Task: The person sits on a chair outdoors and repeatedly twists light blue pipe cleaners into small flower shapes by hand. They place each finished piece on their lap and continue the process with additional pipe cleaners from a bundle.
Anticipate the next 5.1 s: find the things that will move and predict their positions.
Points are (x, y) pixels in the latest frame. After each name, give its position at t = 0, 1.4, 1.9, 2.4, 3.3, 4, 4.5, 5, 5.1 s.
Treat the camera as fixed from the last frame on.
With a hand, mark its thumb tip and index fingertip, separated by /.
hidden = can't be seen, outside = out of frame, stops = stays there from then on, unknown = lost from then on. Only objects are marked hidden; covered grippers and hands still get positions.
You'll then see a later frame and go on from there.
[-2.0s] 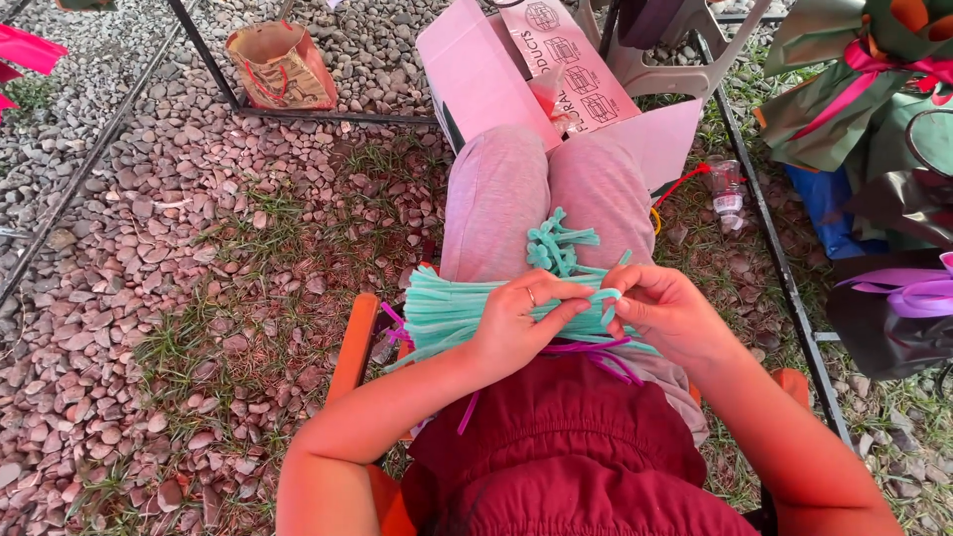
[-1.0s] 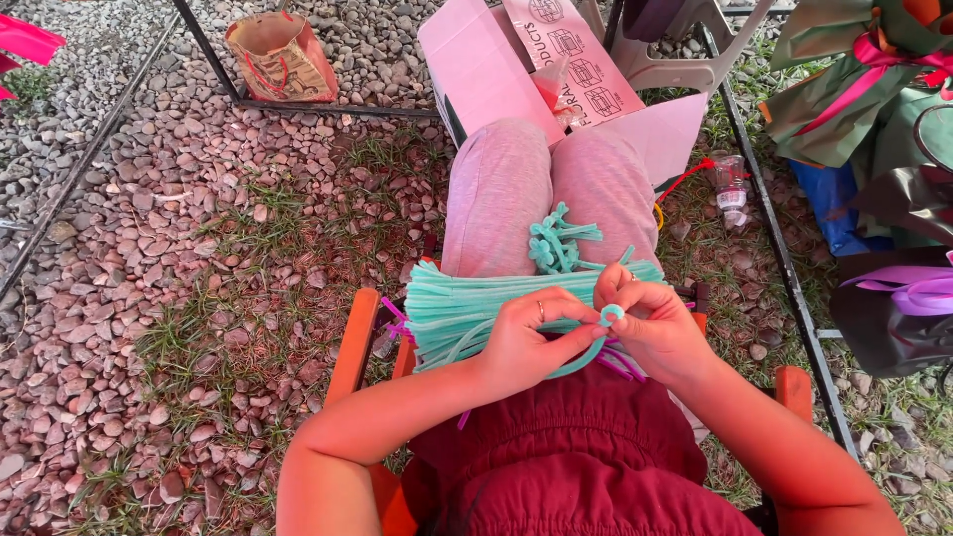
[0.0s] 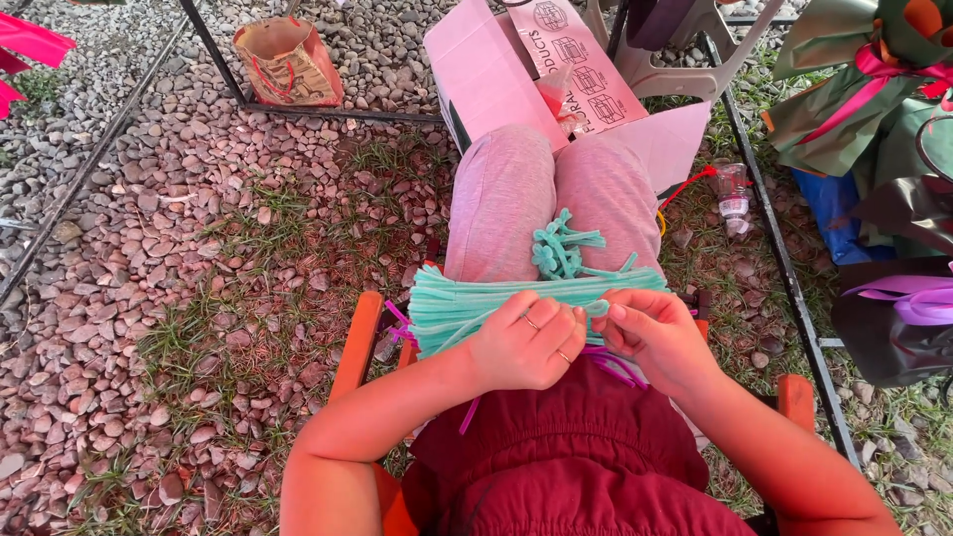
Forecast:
light blue pipe cleaner: (596, 308) (587, 266) (560, 201) (568, 199) (558, 204) (582, 243) (585, 261) (593, 259) (605, 266)
left hand: (582, 316)/(574, 323) (579, 280)/(574, 266) (561, 205)/(553, 182) (554, 208)/(556, 214) (563, 215)/(558, 207) (584, 255)/(576, 251) (578, 272)/(572, 277) (588, 268)/(580, 261) (579, 264)/(590, 263)
right hand: (614, 311)/(608, 324) (612, 266)/(597, 241) (584, 229)/(575, 236) (604, 161)/(606, 176) (571, 215)/(570, 220) (607, 261)/(617, 230) (636, 255)/(620, 248) (622, 255)/(613, 258) (617, 258)/(613, 255)

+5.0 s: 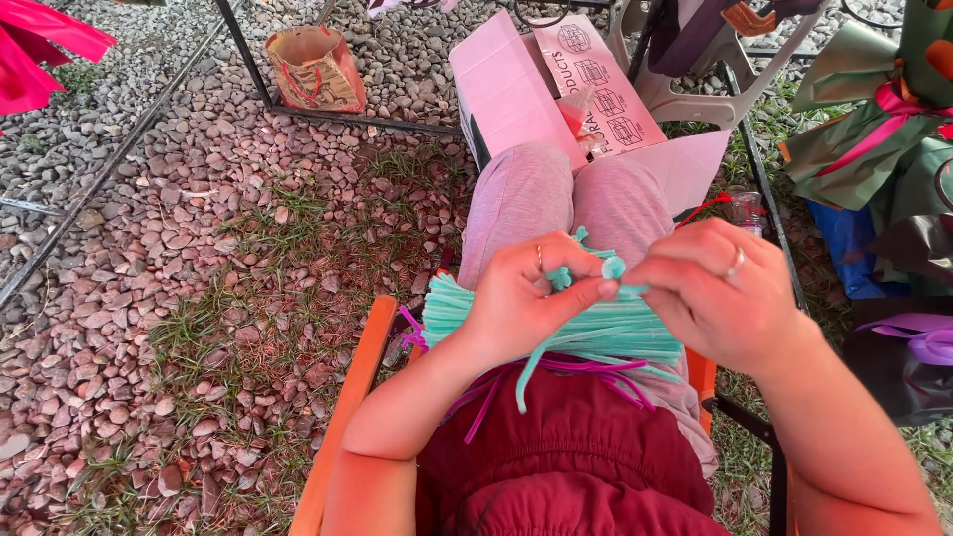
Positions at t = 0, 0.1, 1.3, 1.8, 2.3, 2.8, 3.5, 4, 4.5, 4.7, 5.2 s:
light blue pipe cleaner: (615, 275) (626, 283) (624, 304) (609, 298) (596, 250) (593, 255) (582, 233) (583, 228) (575, 231) (573, 232) (567, 258)
left hand: (609, 284)/(602, 277) (601, 279)/(612, 279) (603, 302)/(610, 303) (620, 310)/(605, 306) (570, 260)/(576, 221) (584, 266)/(581, 263) (567, 247)/(569, 247) (571, 239)/(574, 239) (570, 241)/(573, 238) (570, 243)/(573, 238) (572, 271)/(568, 261)
right hand: (645, 273)/(635, 275) (638, 276)/(634, 273) (628, 322)/(637, 298) (631, 286)/(633, 293) (628, 258)/(620, 261) (622, 255)/(622, 255) (620, 233)/(602, 226) (593, 239)/(606, 229) (592, 240)/(580, 242) (598, 238)/(580, 240) (594, 276)/(580, 270)

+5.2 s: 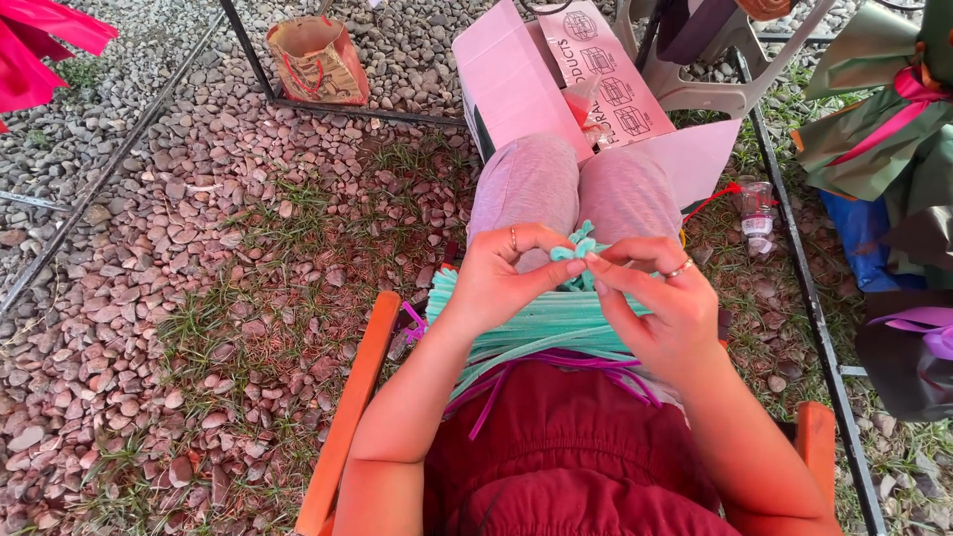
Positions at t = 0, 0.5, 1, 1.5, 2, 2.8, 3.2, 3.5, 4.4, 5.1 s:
light blue pipe cleaner: (575, 255) (593, 288) (609, 325) (621, 356) (621, 339) (617, 358) (618, 345) (624, 352) (581, 235) (613, 265)
left hand: (579, 268)/(575, 257) (597, 302)/(597, 296) (602, 346)/(604, 333) (617, 369)/(616, 367) (620, 351)/(622, 344) (610, 381)/(615, 364) (612, 358)/(609, 347) (604, 326)/(594, 354) (591, 243)/(583, 241) (610, 270)/(599, 266)
right hand: (603, 273)/(588, 267) (609, 275)/(616, 287) (620, 308)/(614, 305) (646, 347)/(633, 352) (634, 336)/(632, 337) (630, 357)/(626, 355) (630, 347)/(632, 340) (632, 344)/(641, 341) (617, 337)/(618, 348) (668, 290)/(651, 274)

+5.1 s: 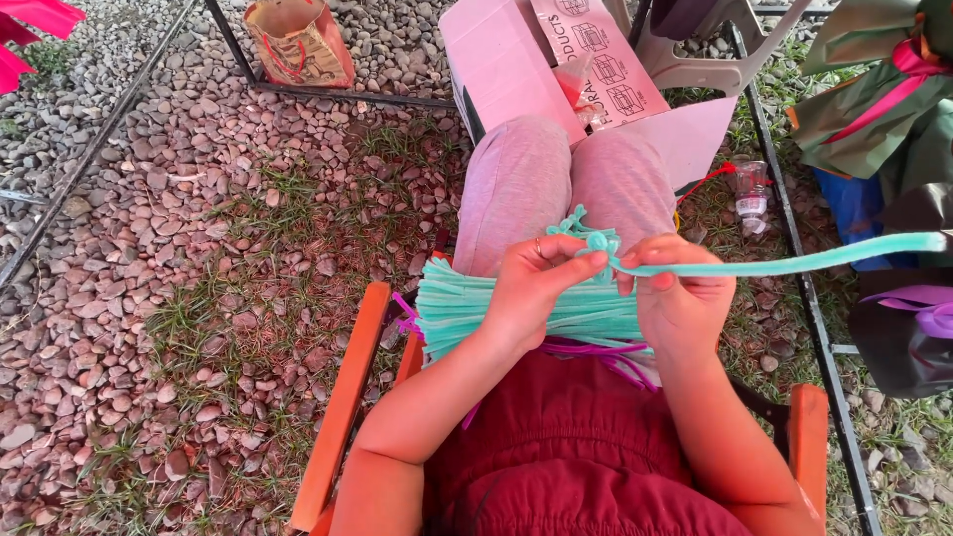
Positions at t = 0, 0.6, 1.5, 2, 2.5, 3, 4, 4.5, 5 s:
left hand: (605, 258)/(593, 254) (620, 271)/(611, 259) (616, 275)/(613, 261) (620, 273)/(614, 256) (609, 254)/(601, 238) (614, 267)/(604, 245) (605, 267)/(587, 256) (617, 272)/(601, 272) (627, 268)/(616, 258)
right hand: (665, 278)/(647, 262) (633, 264)/(644, 264) (627, 273)/(635, 271) (626, 266)/(626, 276) (640, 262)/(633, 270) (631, 268)/(637, 272) (626, 279)/(643, 258) (631, 270)/(629, 270) (631, 269)/(634, 274)

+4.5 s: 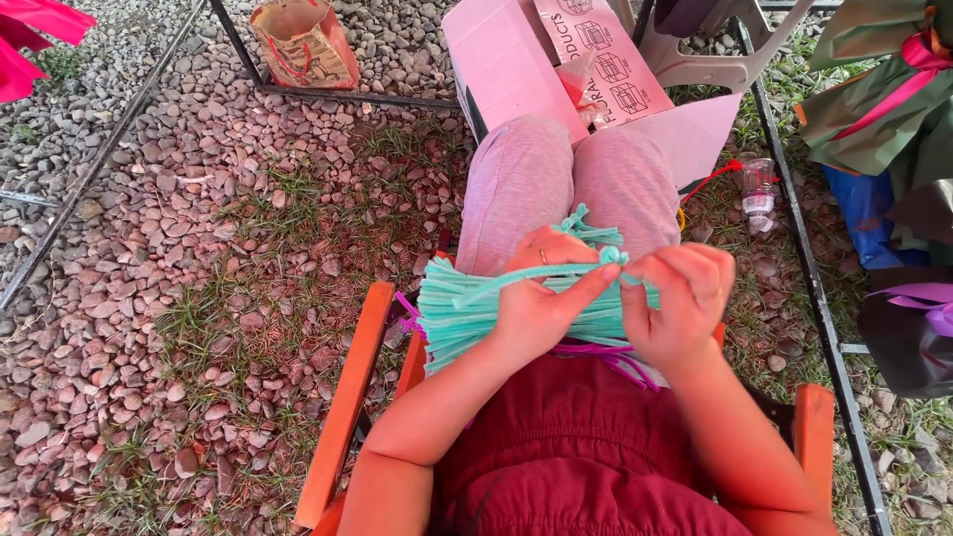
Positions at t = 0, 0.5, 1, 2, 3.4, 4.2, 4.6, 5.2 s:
light blue pipe cleaner: (614, 261) (620, 255) (605, 273) (580, 275) (598, 270) (571, 244) (576, 252) (568, 260)
left hand: (616, 271)/(601, 271) (626, 266)/(615, 256) (600, 294)/(590, 282) (588, 291)/(568, 292) (599, 288)/(586, 238) (569, 258)/(520, 225) (573, 268)/(561, 256) (571, 274)/(556, 262)
right hand: (631, 269)/(629, 268) (631, 267)/(634, 273) (625, 277)/(621, 271) (587, 248)/(592, 247) (631, 247)/(631, 259) (582, 270)/(581, 256) (579, 272)/(583, 265) (636, 262)/(585, 266)

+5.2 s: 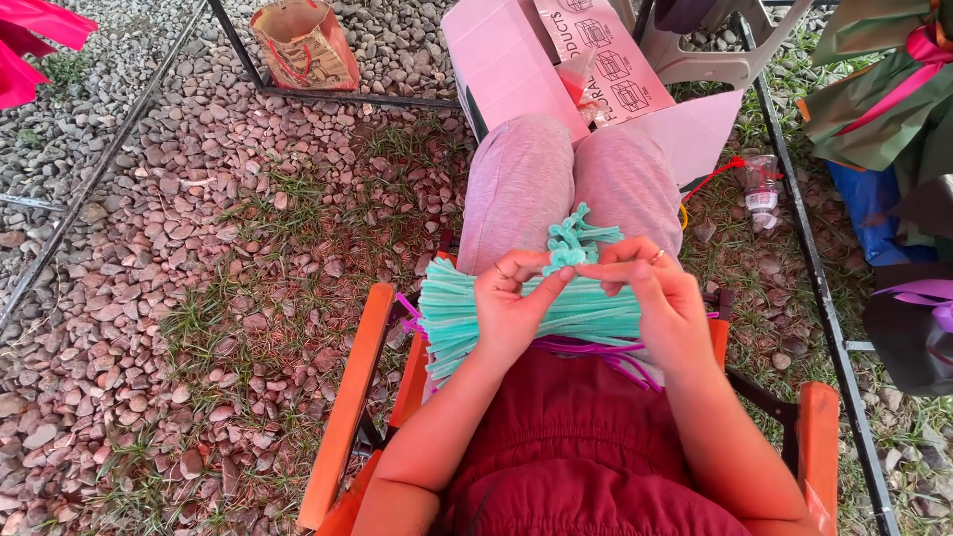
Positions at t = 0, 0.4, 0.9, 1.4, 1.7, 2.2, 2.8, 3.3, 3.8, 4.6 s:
light blue pipe cleaner: (569, 259) (582, 287) (583, 303) (585, 299) (593, 290) (587, 326) (599, 314) (603, 349) (593, 331) (595, 280)
left hand: (573, 274)/(557, 261) (582, 301)/(573, 278) (588, 319)/(581, 295) (575, 303)/(585, 299) (589, 304)/(599, 305) (587, 342)/(581, 317) (585, 321)/(595, 322) (593, 350)/(594, 342) (599, 347)/(588, 325) (595, 303)/(581, 261)
right hand: (637, 261)/(586, 266) (594, 277)/(592, 283) (606, 301)/(597, 301) (621, 282)/(615, 300) (605, 292)/(607, 302) (605, 325)/(599, 332) (615, 319)/(614, 330) (610, 351)/(618, 350) (604, 320)/(608, 321) (610, 289)/(614, 287)

